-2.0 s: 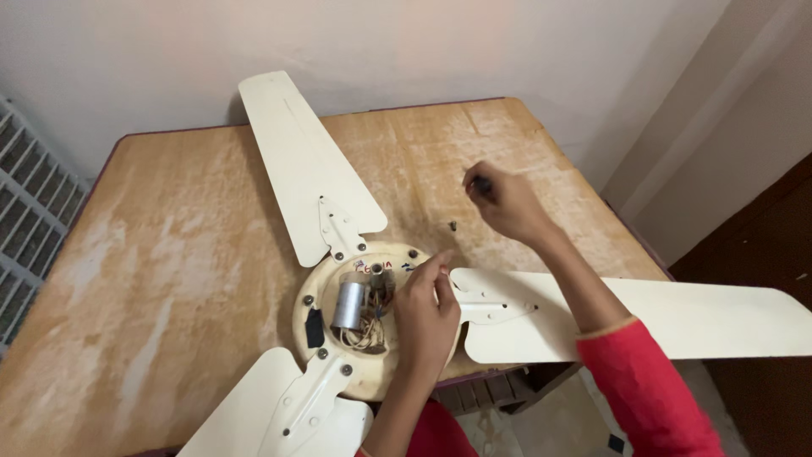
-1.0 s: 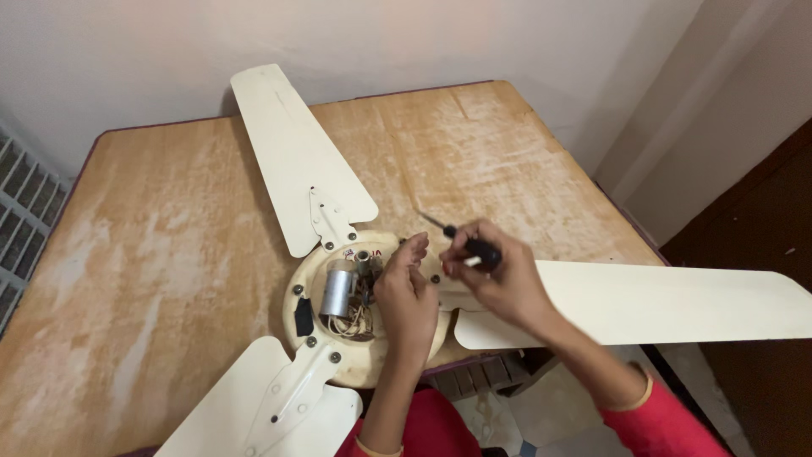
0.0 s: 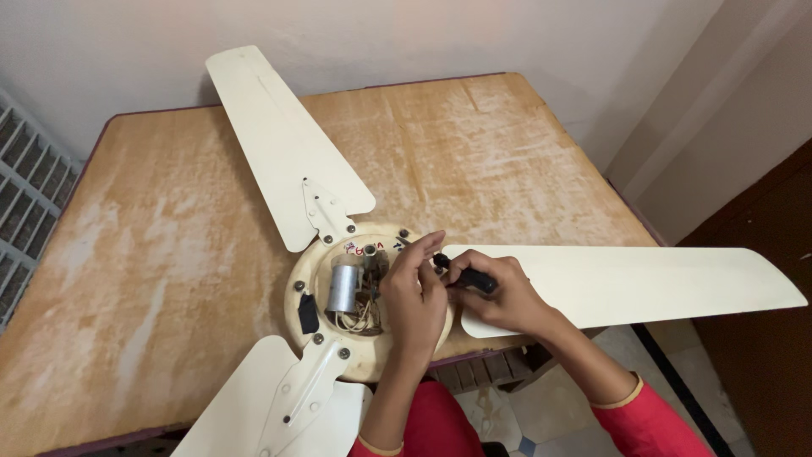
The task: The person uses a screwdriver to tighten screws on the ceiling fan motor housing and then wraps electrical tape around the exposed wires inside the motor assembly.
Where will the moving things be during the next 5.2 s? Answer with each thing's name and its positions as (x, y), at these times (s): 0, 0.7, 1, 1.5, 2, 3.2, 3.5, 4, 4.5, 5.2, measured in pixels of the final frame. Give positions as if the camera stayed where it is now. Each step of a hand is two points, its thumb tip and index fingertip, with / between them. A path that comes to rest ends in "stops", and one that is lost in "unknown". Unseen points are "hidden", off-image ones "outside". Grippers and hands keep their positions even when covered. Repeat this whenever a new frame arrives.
black-handled screwdriver: (457, 270) (448, 267) (451, 269) (462, 270) (459, 271) (484, 242) (478, 244) (468, 241) (465, 238) (459, 240)
left hand: (422, 265)/(437, 233) (432, 296)/(430, 276) (436, 296)/(430, 275) (442, 297)/(436, 286) (440, 297)/(433, 279) (443, 295)/(435, 283) (442, 296)/(435, 285) (444, 294)/(438, 284) (426, 297)/(436, 275) (439, 280)/(445, 263)
right hand: (457, 294)/(453, 278) (452, 288)/(451, 280) (457, 289)/(452, 283) (466, 292)/(460, 283) (464, 293)/(459, 282) (474, 249)/(480, 234) (468, 251)/(472, 237) (457, 246)/(469, 185) (451, 236)/(466, 196) (437, 240)/(461, 201)

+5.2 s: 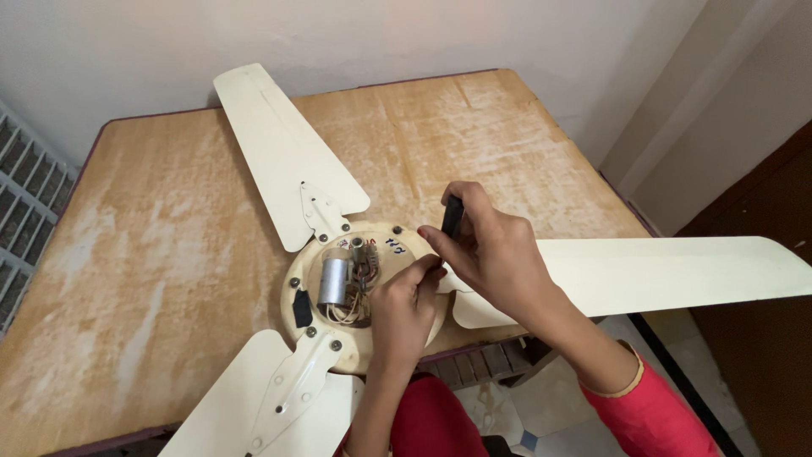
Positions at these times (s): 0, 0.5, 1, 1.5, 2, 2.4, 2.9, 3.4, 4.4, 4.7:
black-handled screwdriver: (448, 231) (441, 236) (439, 236) (442, 242) (441, 235) (437, 241) (430, 252) (441, 239) stops
right hand: (426, 231)/(449, 193) (448, 219)/(429, 198) (417, 227)/(456, 211) (414, 221)/(465, 218) (439, 224)/(431, 197) (411, 243)/(457, 226) (437, 245)/(418, 235) (424, 229)/(460, 208) (447, 215)/(437, 199) (426, 210)/(466, 201)

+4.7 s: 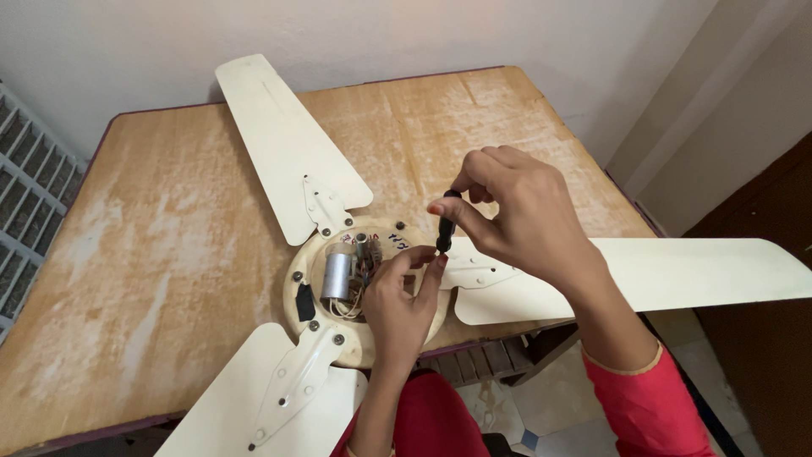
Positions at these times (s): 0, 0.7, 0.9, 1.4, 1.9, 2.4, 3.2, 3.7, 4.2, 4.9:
black-handled screwdriver: (447, 230) (436, 235) (438, 236) (446, 233) (436, 239) (447, 242) (440, 238) (428, 239) (433, 243) (440, 226)
left hand: (441, 257)/(431, 251) (428, 266)/(431, 252) (429, 265)/(434, 255) (440, 262)/(434, 252) (426, 269)/(435, 253) (445, 265)/(435, 259) (442, 266)/(434, 254) (428, 271)/(431, 258) (431, 263)/(433, 250) (435, 258)/(433, 249)
right hand: (432, 206)/(472, 197) (438, 226)/(422, 209) (460, 213)/(430, 208) (420, 220)/(469, 200) (462, 227)/(419, 213) (414, 223)/(470, 214) (445, 224)/(430, 206) (401, 228)/(439, 216) (448, 232)/(414, 218) (427, 217)/(434, 190)

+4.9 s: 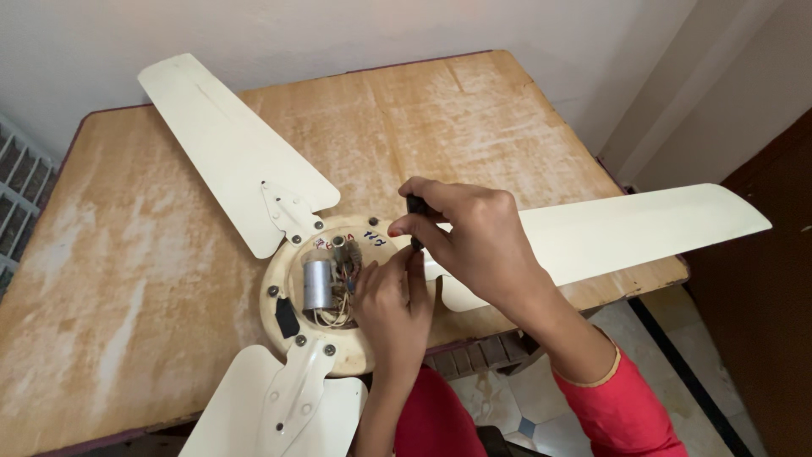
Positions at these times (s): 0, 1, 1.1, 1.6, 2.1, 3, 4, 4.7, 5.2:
black-handled screwdriver: (416, 228) (415, 230) (410, 234) (419, 237) (425, 244) (409, 243) (407, 236) (423, 245) (409, 241)
left hand: (416, 260)/(414, 251) (407, 262)/(409, 250) (404, 265)/(406, 251) (414, 272)/(409, 254) (423, 277)/(418, 261) (417, 275)/(422, 267) (415, 274)/(414, 262) (415, 279)/(418, 269) (413, 278)/(415, 260)
right hand: (402, 219)/(408, 190) (400, 213)/(398, 190) (395, 232)/(396, 202) (391, 235)/(432, 214) (392, 238)/(440, 224) (388, 249)/(391, 214) (399, 169)/(415, 227) (389, 194)/(416, 249) (382, 167)/(405, 226)

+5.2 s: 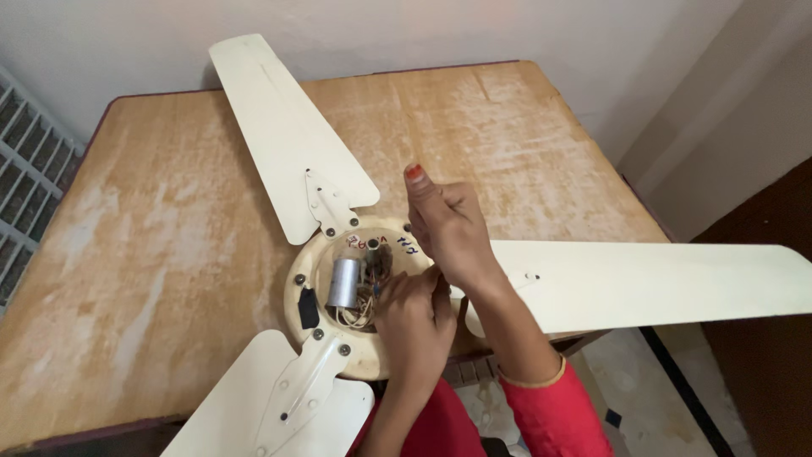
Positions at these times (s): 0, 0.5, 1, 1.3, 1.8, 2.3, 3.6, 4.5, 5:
black-handled screwdriver: (441, 248) (452, 254) (458, 255) (450, 259) (459, 256) (467, 268) (465, 259) (456, 253) (462, 261)
left hand: (439, 284)/(441, 266) (440, 284)/(445, 263) (438, 288)/(446, 266) (432, 285)/(440, 262) (413, 287)/(423, 258) (415, 293)/(425, 259) (446, 278)/(447, 262) (438, 282)/(446, 257) (448, 287)/(451, 270)
right hand: (419, 171)/(437, 232) (468, 173)/(466, 233) (434, 239)/(465, 229) (461, 244)/(471, 246) (491, 252)/(475, 247) (469, 262)/(501, 256) (489, 256)/(496, 248) (486, 252)/(483, 233) (487, 262)/(487, 243)

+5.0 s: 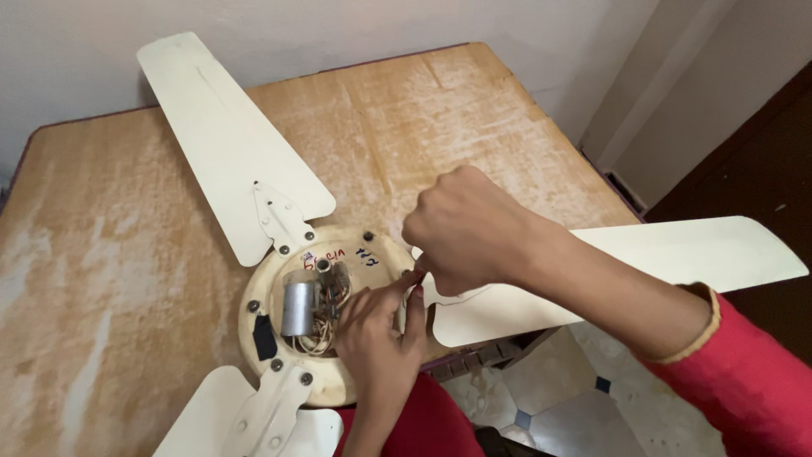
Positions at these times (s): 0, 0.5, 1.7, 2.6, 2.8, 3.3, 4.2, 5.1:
black-handled screwdriver: (424, 267) (419, 266) hidden hidden hidden (453, 256) (433, 215) (411, 212)
cream three-blade ceiling fan: (329, 314) (332, 317) (332, 316) (328, 315) (327, 320) (320, 336) (334, 314) (329, 321)
left hand: (415, 294)/(416, 275) (409, 287)/(410, 261) (407, 307)/(402, 303) (401, 296)/(399, 274) (402, 298)/(398, 277) (403, 305)/(405, 289) (402, 315)/(402, 305) (395, 326)/(397, 314)
right hand: (450, 265)/(448, 244) (426, 261)/(436, 248) (407, 276)/(407, 269) (417, 264)/(405, 247) (420, 274)/(415, 256) (444, 273)/(445, 238) (449, 223)/(442, 214) (382, 212)/(389, 197)

